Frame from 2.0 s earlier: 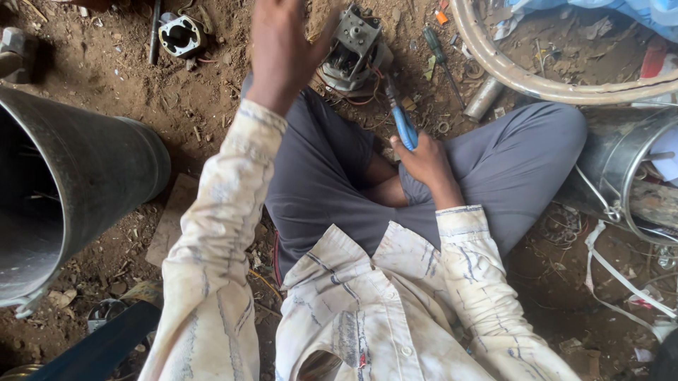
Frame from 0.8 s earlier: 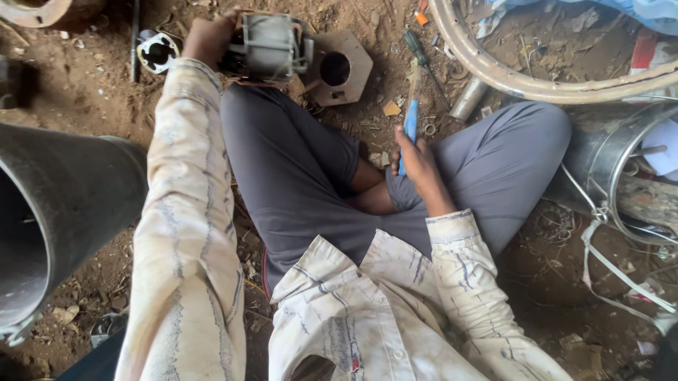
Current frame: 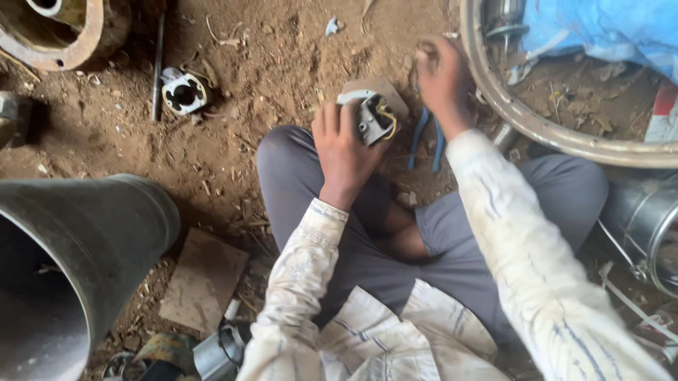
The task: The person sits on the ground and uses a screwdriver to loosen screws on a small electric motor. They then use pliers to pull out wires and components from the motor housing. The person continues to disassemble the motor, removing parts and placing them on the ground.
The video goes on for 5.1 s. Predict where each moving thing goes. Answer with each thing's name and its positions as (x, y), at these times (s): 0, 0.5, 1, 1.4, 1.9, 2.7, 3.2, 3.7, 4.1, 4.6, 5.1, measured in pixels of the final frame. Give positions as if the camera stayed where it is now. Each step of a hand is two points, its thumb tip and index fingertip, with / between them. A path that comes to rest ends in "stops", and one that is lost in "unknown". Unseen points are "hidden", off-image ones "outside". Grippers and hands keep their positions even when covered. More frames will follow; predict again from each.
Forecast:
small electric motor: (367, 117) (373, 116) (377, 130) (360, 124) (350, 116) (364, 125) (362, 127) (372, 127) stops
small grey metal piece: (333, 26) (325, 5) (395, 50) (436, 122) (410, 166) hidden hidden hidden hidden hidden hidden
left hand: (392, 136)/(360, 97) (398, 140)/(373, 102) (400, 155)/(378, 116) (391, 142)/(356, 103) (387, 129)/(346, 92) (396, 136)/(354, 99) (391, 138)/(352, 105) (399, 141)/(356, 109) (400, 144)/(354, 106) (393, 145)/(352, 112) (386, 147)/(349, 116)
right hand: (418, 58)/(422, 41) (345, 20)/(342, 7) (416, 46)/(414, 37) (474, 90)/(456, 92) (444, 128)/(435, 118) (399, 135)/(386, 129) (392, 146)/(381, 140) (388, 156)/(378, 150) (414, 160)/(405, 154) (407, 169)/(397, 163) (389, 177)/(383, 168)

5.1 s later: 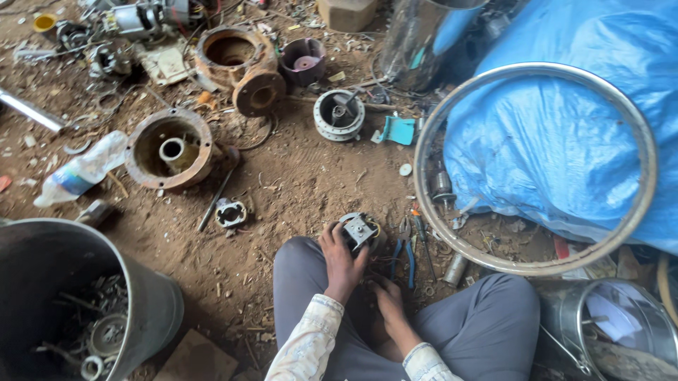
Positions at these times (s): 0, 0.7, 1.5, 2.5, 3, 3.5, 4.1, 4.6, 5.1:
left hand: (365, 247)/(341, 223) (363, 248)/(339, 226) (362, 249)/(336, 227) (361, 246)/(336, 225) (360, 247)/(337, 225) (358, 248)/(337, 226) (356, 242)/(334, 220) (351, 242)/(334, 218) (344, 248)/(329, 221)
right hand: (371, 284)/(366, 278) (369, 284)/(363, 279) (369, 279)/(361, 277) (360, 278)/(358, 272) (366, 280)/(361, 277) (367, 278)/(360, 280) (369, 274)/(368, 285) (383, 276)/(385, 282) (442, 96)/(446, 101)

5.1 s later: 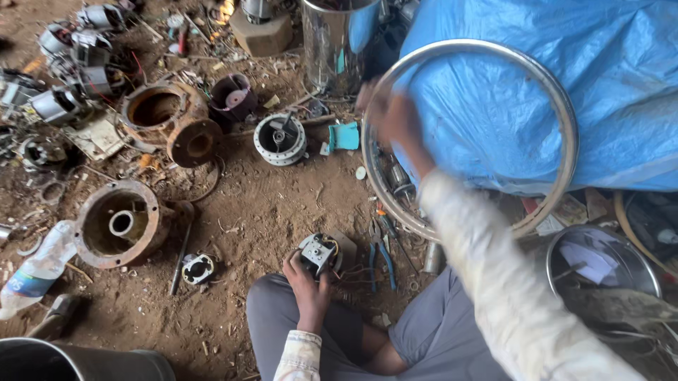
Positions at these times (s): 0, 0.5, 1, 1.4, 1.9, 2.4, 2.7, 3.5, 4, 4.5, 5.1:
small electric motor: (318, 254) (320, 253) (320, 249) (315, 255) (315, 255) (315, 255) (315, 255) (315, 255) (315, 255) (322, 248) (325, 240)
blue-handled pliers: (379, 254) (379, 247) (377, 244) (376, 241) (376, 242) (372, 245) (371, 250) (381, 241) (380, 246) (431, 228) (474, 233)
thin yellow wire: hidden hidden hidden hidden hidden hidden (358, 270) (358, 270) (368, 273) (384, 265) (351, 199)
left hand: (321, 271)/(299, 249) (328, 265)/(301, 249) (326, 257)/(296, 243) (322, 266)/(291, 256) (324, 269)/(307, 264) (303, 283)/(309, 285) (275, 288)/(267, 283) outside/(288, 365) outside (342, 256)/(309, 227) (327, 223)/(297, 225)
right hand: (370, 101)/(377, 103) (375, 272)/(382, 256) (372, 273)/(376, 258) (376, 257)/(391, 244) (375, 257)/(385, 254) (371, 251)/(375, 254) (372, 240)/(370, 245) (382, 238)/(381, 242) (382, 244)/(378, 247) (428, 245)/(429, 220) (466, 250)/(469, 219)

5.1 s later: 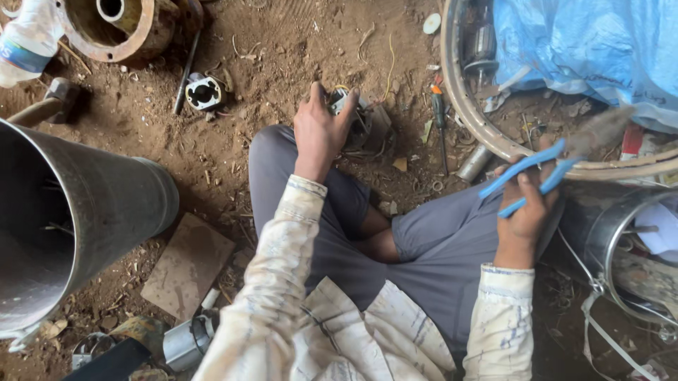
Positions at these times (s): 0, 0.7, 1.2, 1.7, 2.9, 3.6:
small electric motor: (350, 119) (342, 125) (342, 136) stops
blue-handled pliers: (551, 164) (536, 165) (531, 161) (519, 159) (491, 158) (486, 160)
left hand: (357, 96)/(318, 89) (363, 146)/(393, 112) (386, 142)/(403, 103) (393, 148)/(391, 136) (332, 86)/(256, 87) (341, 111)/(352, 102)
right hand: (522, 179)/(543, 142) (515, 180)/(524, 145) (507, 181)/(515, 146) (498, 179)/(502, 152) (477, 181)/(474, 168) (473, 180)/(467, 173)

